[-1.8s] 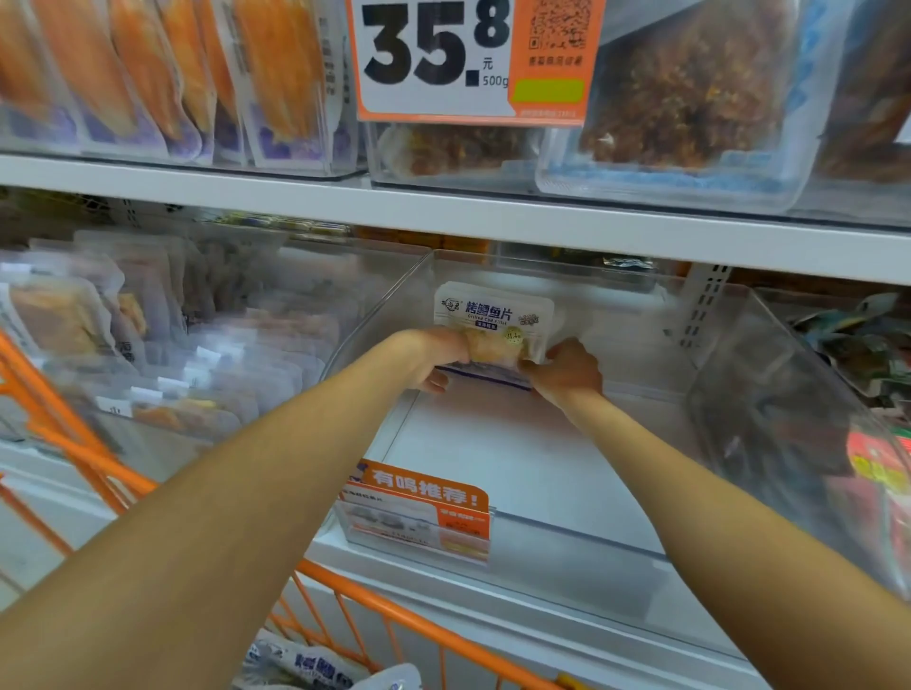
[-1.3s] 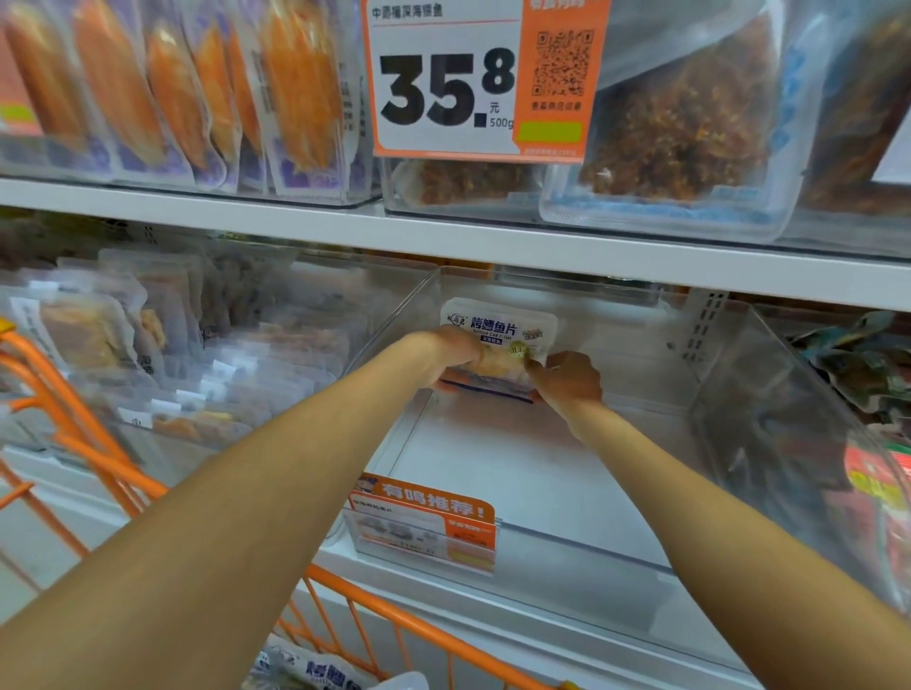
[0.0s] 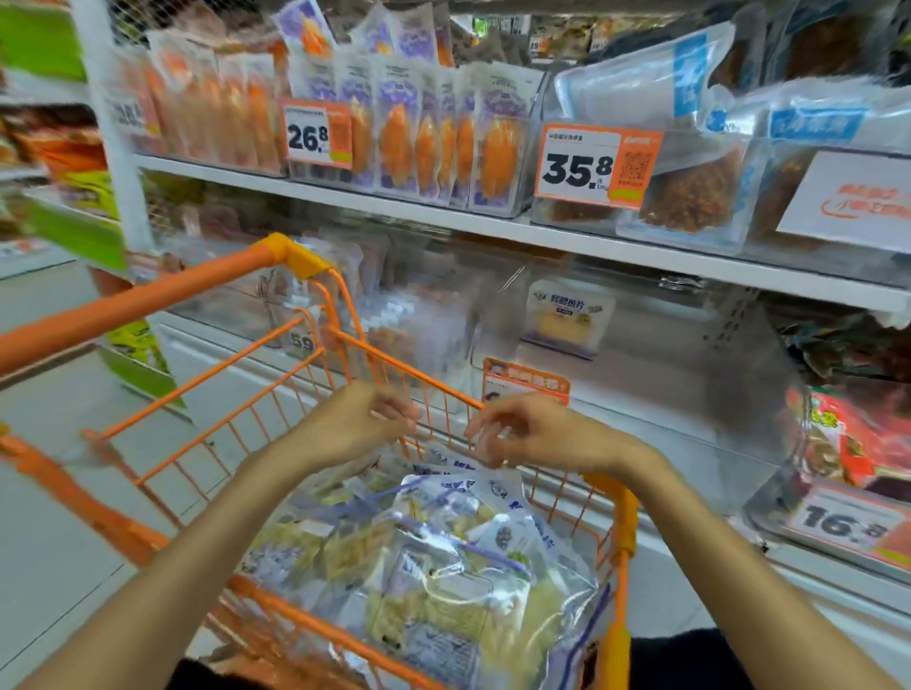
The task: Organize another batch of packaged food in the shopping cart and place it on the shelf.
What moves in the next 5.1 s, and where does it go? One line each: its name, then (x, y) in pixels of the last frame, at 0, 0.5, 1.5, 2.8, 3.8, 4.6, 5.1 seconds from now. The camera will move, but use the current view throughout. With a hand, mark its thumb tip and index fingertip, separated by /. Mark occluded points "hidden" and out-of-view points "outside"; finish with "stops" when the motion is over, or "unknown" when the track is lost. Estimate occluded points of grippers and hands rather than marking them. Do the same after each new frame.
white and purple cod fillet packets: hidden (408, 505) (408, 452) (430, 397) (415, 400) (351, 404) (426, 407)
left hand: (413, 427)/(419, 421) (391, 507)/(382, 466) (410, 422)/(410, 435) (370, 375)/(393, 365) (413, 401)/(421, 383) (351, 393)/(353, 389) (375, 377)/(397, 379)
right hand: (480, 446)/(467, 438) (461, 573)/(470, 541) (422, 516)/(406, 475) (483, 393)/(480, 399) (445, 395)/(454, 383) (487, 478)/(471, 461) (466, 403)/(471, 382)

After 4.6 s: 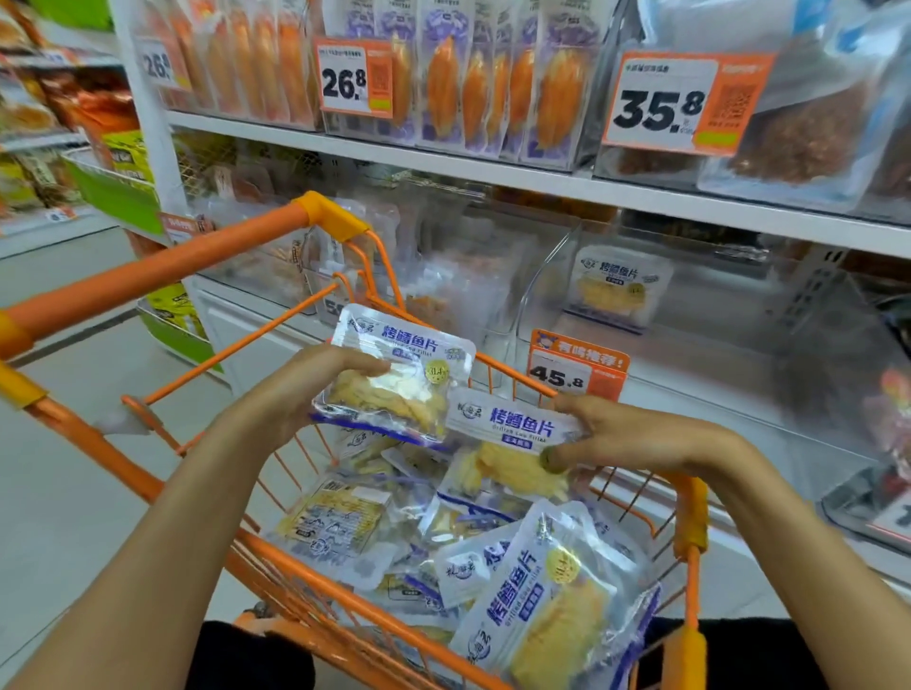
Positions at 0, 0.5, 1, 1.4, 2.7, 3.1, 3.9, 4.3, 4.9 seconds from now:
white and purple cod fillet packets: (394, 376) (474, 380) (481, 364) (603, 273) (610, 305) (606, 300) (606, 306) (605, 325) (612, 302)
left hand: (395, 364)/(395, 360) (420, 347)/(443, 350) (468, 336)/(452, 335) (566, 277)/(557, 247) (600, 316)/(582, 303) (591, 309)/(577, 296) (590, 311)/(583, 308) (600, 309)/(599, 314) (594, 300)/(599, 298)
right hand: (541, 459)/(522, 440) (518, 378)/(524, 355) (515, 357)/(510, 356) (622, 306)/(648, 281) (629, 301)/(668, 294) (625, 315)/(649, 313) (619, 320)/(641, 327) (620, 342)/(636, 341) (645, 307)/(662, 294)

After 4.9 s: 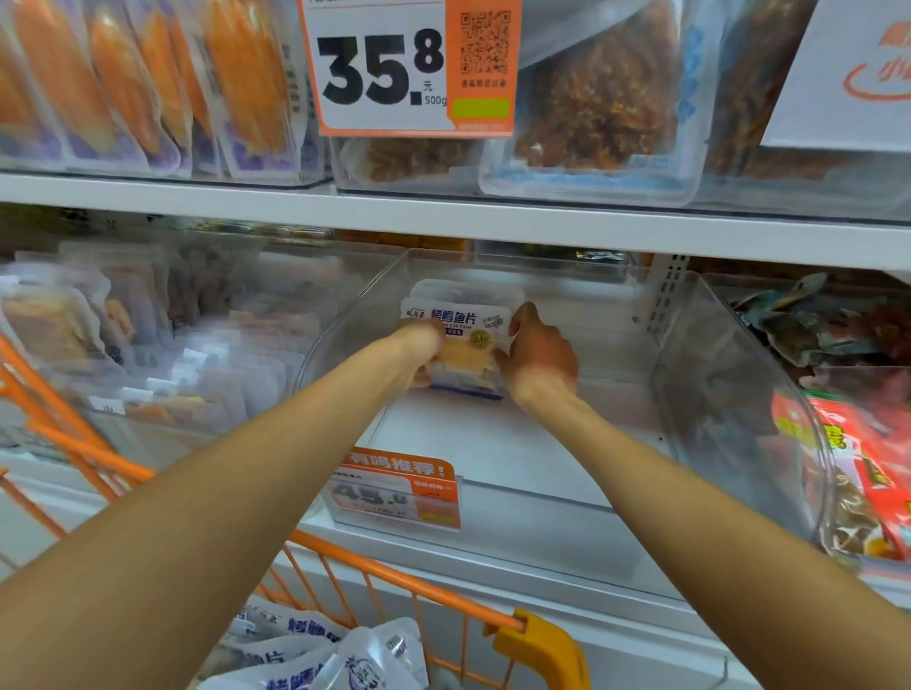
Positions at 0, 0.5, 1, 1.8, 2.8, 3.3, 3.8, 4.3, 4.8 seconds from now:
white and purple cod fillet packets: (458, 346) (460, 363) (460, 367) (371, 437) stops
white and purple cod fillet packets: hidden hidden hidden outside (59, 635) (72, 689) outside outside (349, 391)
left hand: (434, 348)/(442, 342) (440, 364)/(437, 359) (442, 358)/(444, 355) outside (19, 661)/(48, 587) unknown
right hand: (498, 345)/(514, 326) (481, 357)/(521, 345) (491, 358)/(517, 355) outside outside/(293, 562) outside outside outside/(110, 659) (409, 442)/(414, 379)

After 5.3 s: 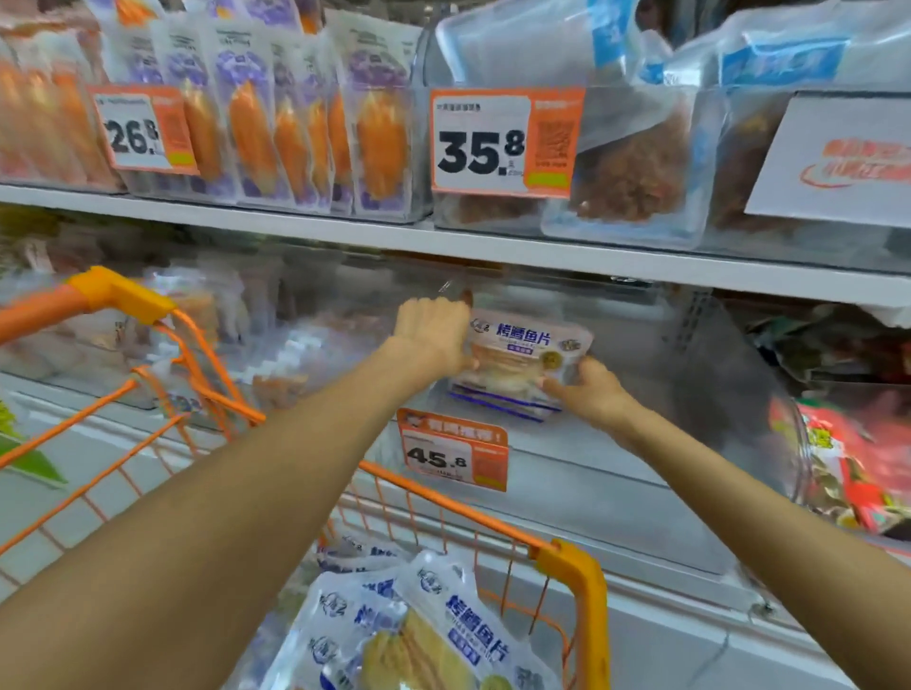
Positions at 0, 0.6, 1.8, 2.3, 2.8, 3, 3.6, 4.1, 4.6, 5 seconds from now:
white and purple cod fillet packets: (515, 364) (503, 366) (505, 382) stops
white and purple cod fillet packets: (420, 640) (420, 640) (420, 640) (420, 640) (420, 640) (411, 646) (411, 598) (377, 585) (336, 521) (318, 528)
left hand: (479, 354)/(455, 309) (472, 356)/(469, 304) (486, 371)/(494, 305) (466, 349)/(475, 328) (354, 486)/(360, 496) (320, 672)/(322, 597) (274, 571)/(263, 603) (288, 534)/(270, 586) (256, 553)/(261, 475) (159, 507)/(170, 457)
right hand: (537, 380)/(536, 363) (512, 378)/(533, 372) (527, 393)/(529, 382) (546, 386)/(541, 385) (480, 487)/(465, 491) outside/(472, 627) (434, 685)/(425, 580) (357, 641)/(372, 557) (339, 640)/(365, 536) (356, 583)/(369, 584)

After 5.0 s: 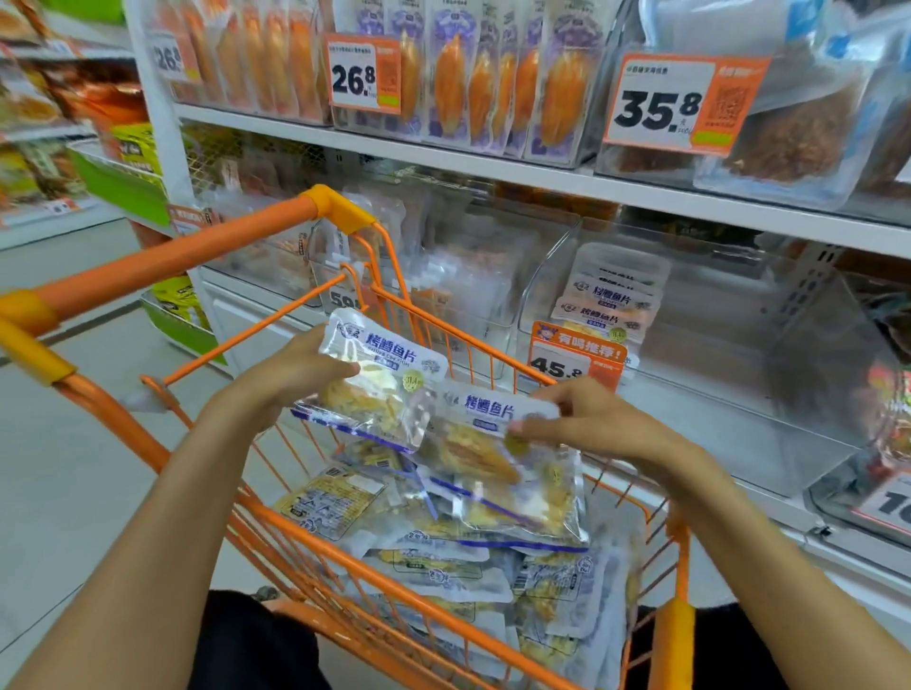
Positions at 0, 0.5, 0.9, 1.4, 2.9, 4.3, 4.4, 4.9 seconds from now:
white and purple cod fillet packets: (427, 420) (454, 389) (456, 378) (619, 276) (586, 353) (594, 317) (596, 318) (601, 319)
left hand: (361, 362)/(360, 332) (400, 347)/(413, 349) (453, 361)/(436, 320) (604, 269)/(611, 214) (555, 339)/(578, 305) (564, 304)/(596, 260) (563, 312)/(596, 260) (574, 304)/(595, 258)
right hand: (507, 428)/(510, 435) (495, 340)/(495, 338) (491, 350)/(496, 325) (637, 302)/(700, 264) (605, 380)/(609, 368) (611, 339)/(616, 331) (605, 338)/(606, 330) (608, 343)/(619, 346)

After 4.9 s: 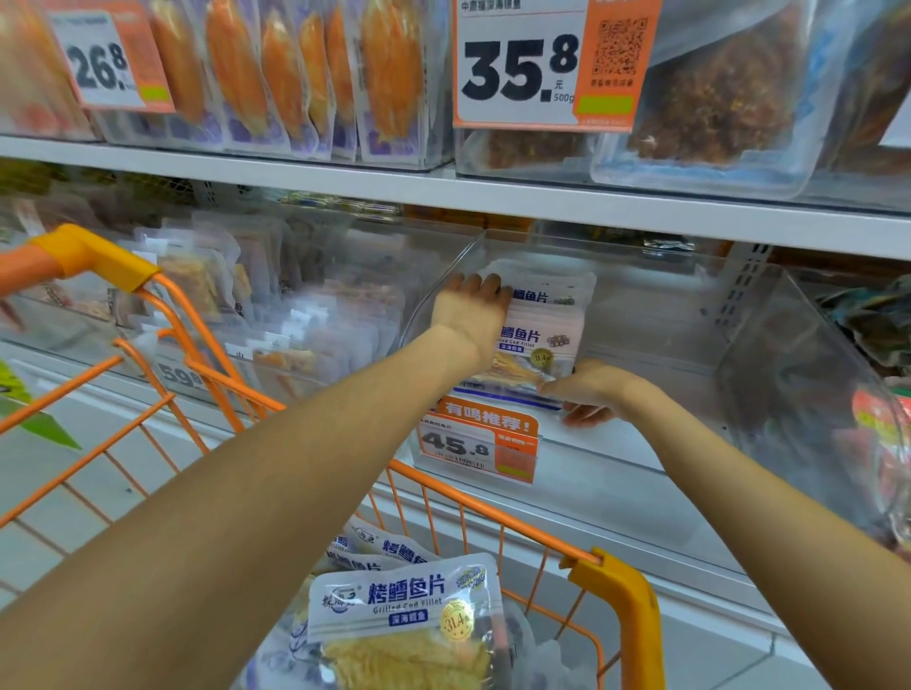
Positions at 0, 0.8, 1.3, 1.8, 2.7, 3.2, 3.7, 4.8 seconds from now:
white and purple cod fillet packets: (406, 637) (406, 637) (406, 637) (419, 639) (187, 537) (119, 533) (259, 550) (239, 556)
left hand: (486, 341)/(504, 280) (470, 327)/(498, 273) (412, 377)/(419, 348) (200, 635)/(231, 582) (129, 534)/(104, 498) (48, 530)/(66, 491) (158, 489)/(194, 510) (122, 498)/(136, 489)
right hand: (533, 386)/(547, 387) (532, 377)/(550, 373) (528, 360)/(534, 375) (361, 663)/(336, 559) (260, 524)/(284, 465) (335, 573)/(349, 569) (310, 475)/(316, 464) (312, 492)/(308, 504)

